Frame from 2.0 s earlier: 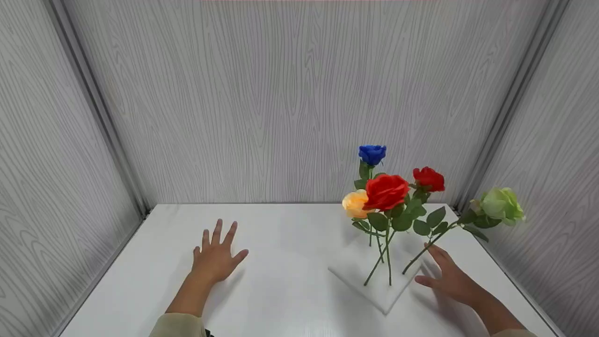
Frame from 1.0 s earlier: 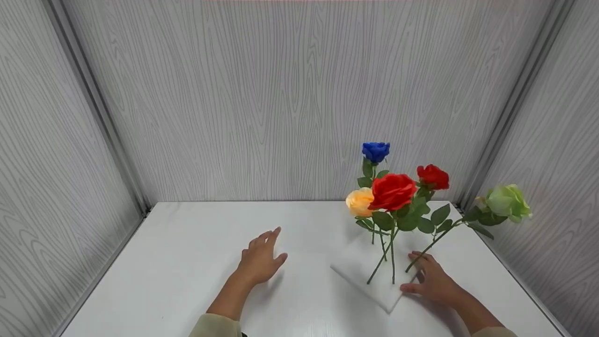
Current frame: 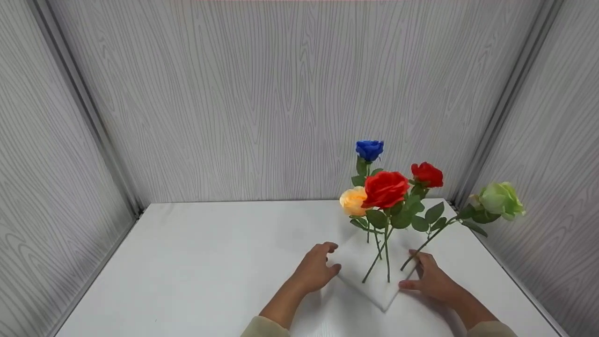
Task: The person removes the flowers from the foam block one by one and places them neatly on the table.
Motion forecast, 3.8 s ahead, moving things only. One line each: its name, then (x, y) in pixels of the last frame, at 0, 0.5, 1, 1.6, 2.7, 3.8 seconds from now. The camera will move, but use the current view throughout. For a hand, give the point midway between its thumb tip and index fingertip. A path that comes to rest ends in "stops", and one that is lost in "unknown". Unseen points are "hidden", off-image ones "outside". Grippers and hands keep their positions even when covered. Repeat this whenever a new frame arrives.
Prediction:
small red rose: (406, 207) (406, 207) (407, 206) (412, 208) (412, 197) (403, 166)
left hand: (335, 251) (359, 258) (369, 264) (371, 262) (373, 258) (371, 239)

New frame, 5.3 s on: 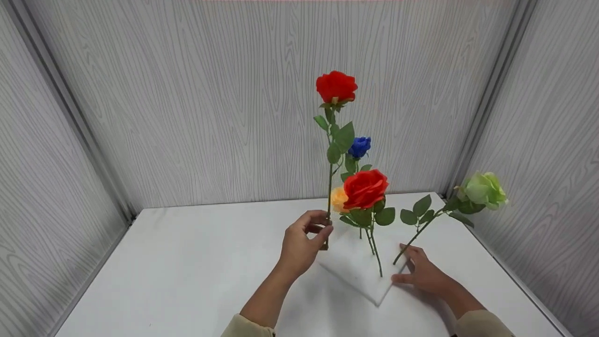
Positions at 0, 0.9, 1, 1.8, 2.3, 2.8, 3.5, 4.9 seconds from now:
small red rose: (332, 150) (296, 175) (292, 178) (280, 196) (270, 211) (269, 231) stops
left hand: (329, 217) (297, 234) (293, 236) (278, 251) (269, 257) (266, 267) (266, 271) (280, 258)

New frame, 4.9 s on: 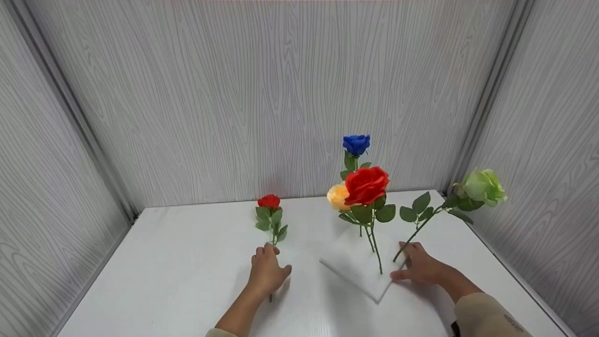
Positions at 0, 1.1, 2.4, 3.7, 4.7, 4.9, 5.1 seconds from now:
large red rose: (371, 210) (371, 210) (370, 213) (375, 213) (381, 202) (374, 201) (375, 200)
left hand: (282, 255) (355, 251) (377, 245) (379, 243) (376, 244) (373, 243) (372, 243)

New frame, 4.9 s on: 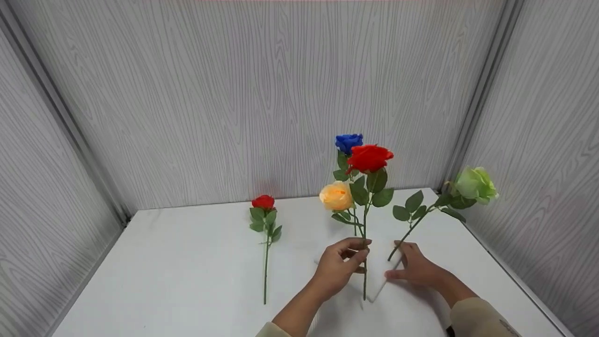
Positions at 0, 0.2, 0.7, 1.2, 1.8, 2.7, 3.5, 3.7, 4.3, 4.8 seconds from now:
large red rose: (368, 200) (369, 200) (360, 196) (351, 194) (330, 194) (282, 190) (255, 199) (244, 203) (234, 217) (233, 231)
left hand: (367, 243) (365, 242) (358, 242) (348, 239) (332, 235) (287, 228) (258, 233) (250, 234) (235, 242) (233, 249)

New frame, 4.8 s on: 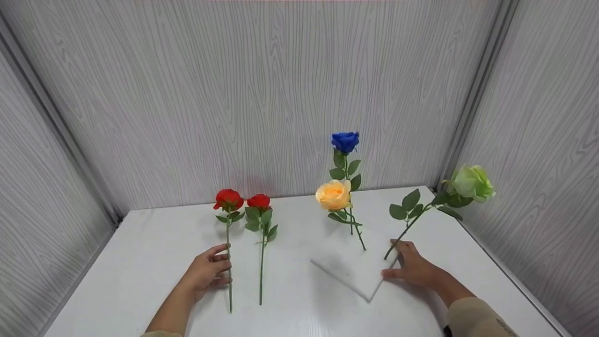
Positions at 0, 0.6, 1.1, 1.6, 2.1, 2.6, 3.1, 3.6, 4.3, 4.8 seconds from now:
left hand: (228, 249) (226, 251) (227, 253) (226, 255) (225, 254) (232, 244) (271, 240) (318, 244) (354, 237) (359, 232)

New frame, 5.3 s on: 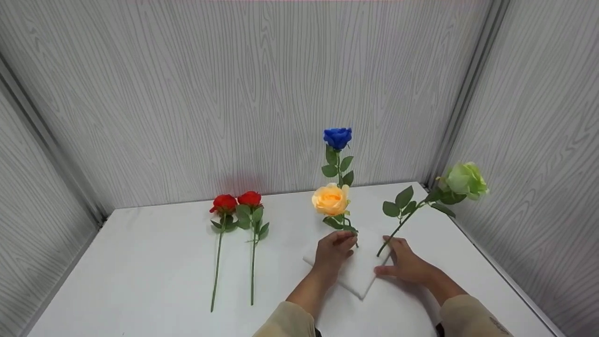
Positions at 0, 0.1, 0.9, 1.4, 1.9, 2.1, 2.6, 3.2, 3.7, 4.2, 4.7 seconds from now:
peach rose: (343, 216) (341, 219) (330, 199) (323, 199) (314, 199) (313, 200) (301, 206) (286, 213) (272, 217) (243, 221) (230, 224)
left hand: (352, 231) (352, 232) (344, 223) (336, 222) (326, 225) (322, 225) (308, 230) (289, 236) (272, 239) (245, 239) (230, 244)

